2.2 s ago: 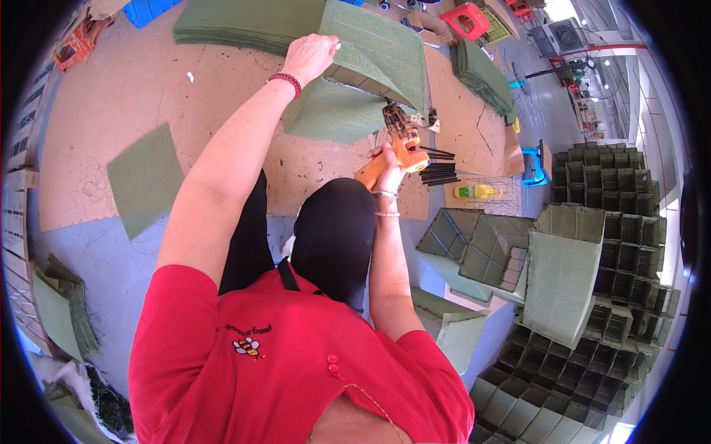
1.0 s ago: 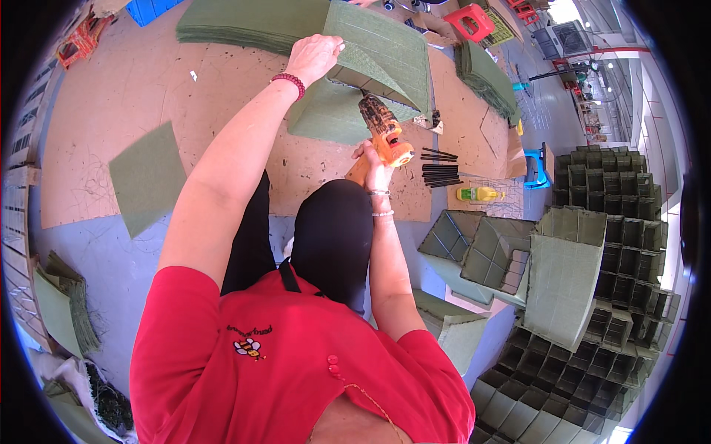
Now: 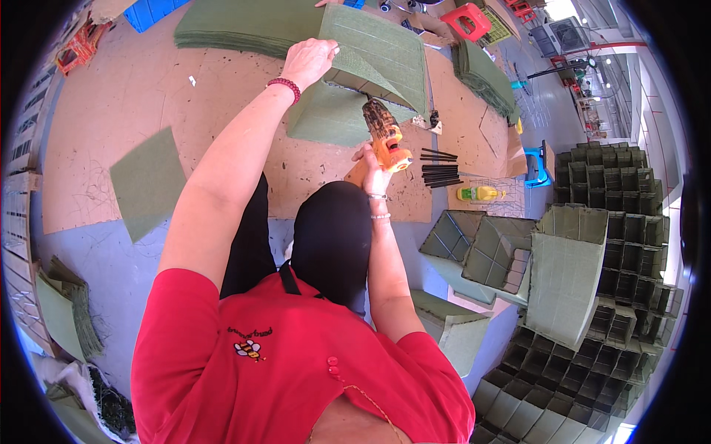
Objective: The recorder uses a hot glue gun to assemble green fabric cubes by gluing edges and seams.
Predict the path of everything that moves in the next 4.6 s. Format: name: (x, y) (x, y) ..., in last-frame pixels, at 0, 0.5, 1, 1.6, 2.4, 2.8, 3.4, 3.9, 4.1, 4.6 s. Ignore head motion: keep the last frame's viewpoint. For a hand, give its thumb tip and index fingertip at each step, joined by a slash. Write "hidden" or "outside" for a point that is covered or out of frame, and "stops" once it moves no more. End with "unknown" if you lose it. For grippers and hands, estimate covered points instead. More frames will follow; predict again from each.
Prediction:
orange hot glue gun: (386, 141) (393, 146) (387, 142) (380, 137) (365, 131) (363, 130) (373, 138) (377, 139) (384, 150) (416, 190)
left hand: (333, 50)/(334, 49) (331, 51)/(331, 50) (332, 51)/(331, 51) (334, 51)/(334, 51) (337, 55)/(338, 53) (341, 55)/(341, 54) (340, 58)/(338, 57) (339, 60)/(337, 62) (337, 64)/(334, 64) (306, 79)/(319, 73)
right hand: (369, 147)/(366, 149) (374, 151)/(370, 156) (371, 148)/(370, 149) (364, 146)/(364, 145) (347, 145)/(350, 141) (344, 145)/(348, 142) (352, 150)/(355, 148) (361, 151)/(364, 150) (368, 161)/(370, 156) (407, 193)/(404, 185)

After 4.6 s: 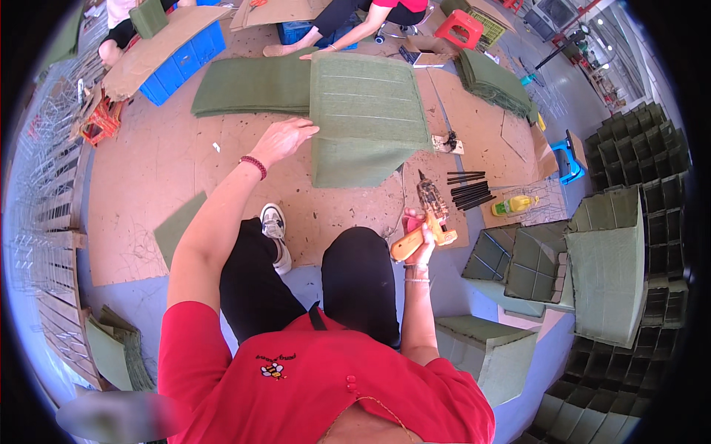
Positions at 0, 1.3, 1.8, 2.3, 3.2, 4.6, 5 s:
orange hot glue gun: (431, 218) (430, 180) (442, 217) (440, 202) (450, 170) (436, 164) (422, 178)
green fabric cube: (366, 119) (355, 127) (338, 124) (344, 126) stops
left hand: (303, 136)/(313, 127) (285, 96)/(281, 94) (266, 96)/(265, 107) (298, 126)/(294, 135) (328, 167)/(322, 175) (330, 179)/(322, 186) (332, 178)/(324, 184)
right hand: (422, 223)/(419, 215) (430, 173)/(424, 167) (439, 215)/(437, 211) (446, 208)/(436, 201) (460, 170)/(448, 165) (444, 162)/(432, 159) (430, 178)/(421, 176)

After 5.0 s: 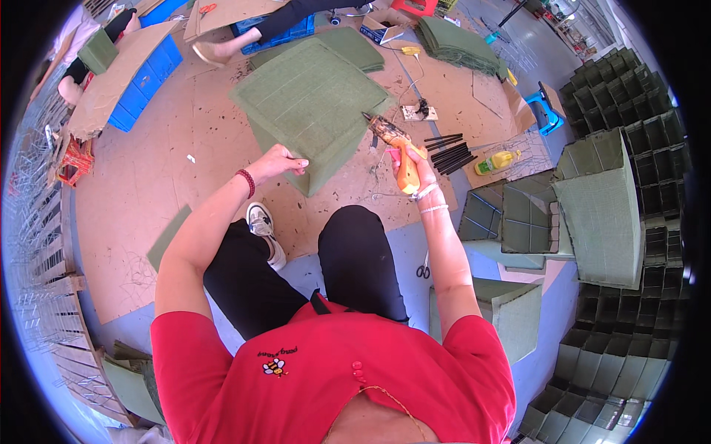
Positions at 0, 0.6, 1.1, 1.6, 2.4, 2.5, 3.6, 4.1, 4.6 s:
orange hot glue gun: (400, 148) (377, 173) (368, 177) (379, 173) (389, 149) (394, 145) (397, 148) (374, 169) (383, 158)
right hand: (408, 146)/(398, 146) (384, 172)/(374, 175) (374, 180)/(366, 182) (385, 177)/(377, 176) (396, 152)/(391, 151) (402, 147)/(396, 145) (406, 147)/(398, 146) (379, 173)/(373, 173) (391, 160)/(385, 159)

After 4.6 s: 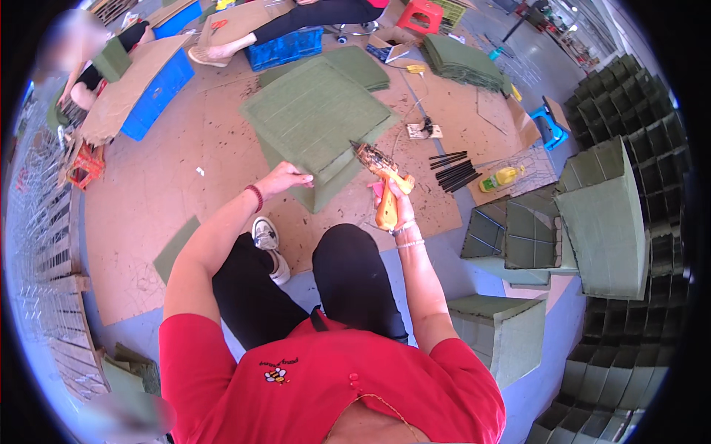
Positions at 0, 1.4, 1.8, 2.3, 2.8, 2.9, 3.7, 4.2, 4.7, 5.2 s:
orange hot glue gun: (386, 176) (419, 152) (403, 185) (395, 185) (405, 152) (408, 152) (417, 175) (348, 186) (342, 185) (340, 185)
green fabric cube: (319, 127) (337, 115) (336, 125) (339, 124) (330, 119) (330, 121) (332, 123) (326, 122) stops
left hand: (313, 178)/(312, 184) (380, 165)/(380, 169) (327, 189)/(329, 195) (278, 119)/(279, 123) (284, 148)/(282, 150) (286, 149)/(280, 147) (293, 146)/(297, 145) (289, 144)/(296, 138) (286, 138)/(292, 133) (288, 139)/(290, 135)
right hand: (393, 179)/(387, 178) (413, 156)/(412, 143) (400, 186)/(399, 175) (390, 181)/(392, 177) (398, 149)/(401, 143) (401, 151)/(403, 145) (407, 193)/(406, 177) (337, 200)/(337, 191) (333, 197)/(331, 190) (330, 196)/(331, 188)

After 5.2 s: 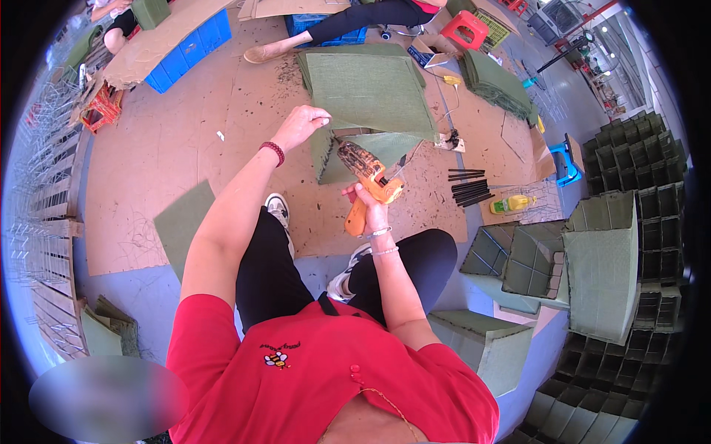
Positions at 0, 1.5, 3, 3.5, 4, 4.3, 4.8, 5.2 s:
orange hot glue gun: (369, 178) (380, 176) (383, 176) (391, 175) (399, 176) (400, 175) (405, 175) (409, 175)
right hand: (357, 186)/(359, 179) (369, 183)/(368, 179) (373, 183)/(374, 178) (381, 181)/(381, 177) (387, 179)/(388, 175) (389, 179)/(389, 175) (395, 177)/(397, 172) (398, 175)/(399, 171)

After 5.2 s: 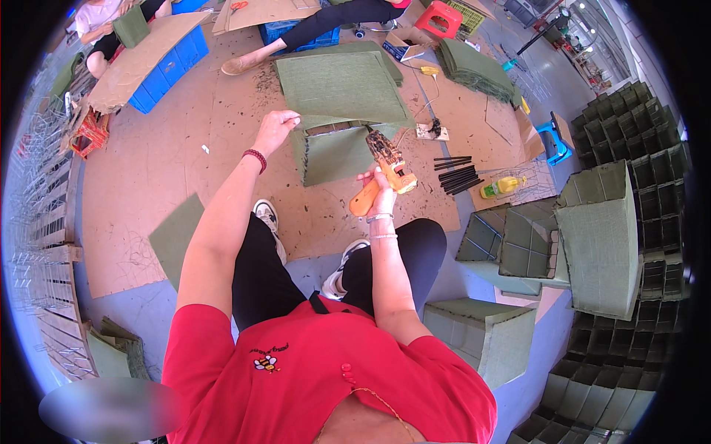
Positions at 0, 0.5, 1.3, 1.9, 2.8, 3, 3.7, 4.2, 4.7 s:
orange hot glue gun: (388, 166) (394, 168) (400, 165) (444, 158) (434, 161) (434, 160) (434, 157) (431, 158) (428, 160)
left hand: (296, 119)/(297, 117) (296, 120)/(297, 117) (296, 118)/(298, 116) (306, 114)/(308, 115) (311, 108)/(306, 110) (310, 104)/(305, 106) stops
right hand: (377, 168)/(378, 164) (383, 168)/(383, 166) (390, 166)/(391, 163) (434, 153)/(434, 154) (429, 159)/(426, 158) (430, 158)/(428, 157) (430, 153)/(429, 153) (429, 155)/(426, 154) (426, 158)/(423, 159)

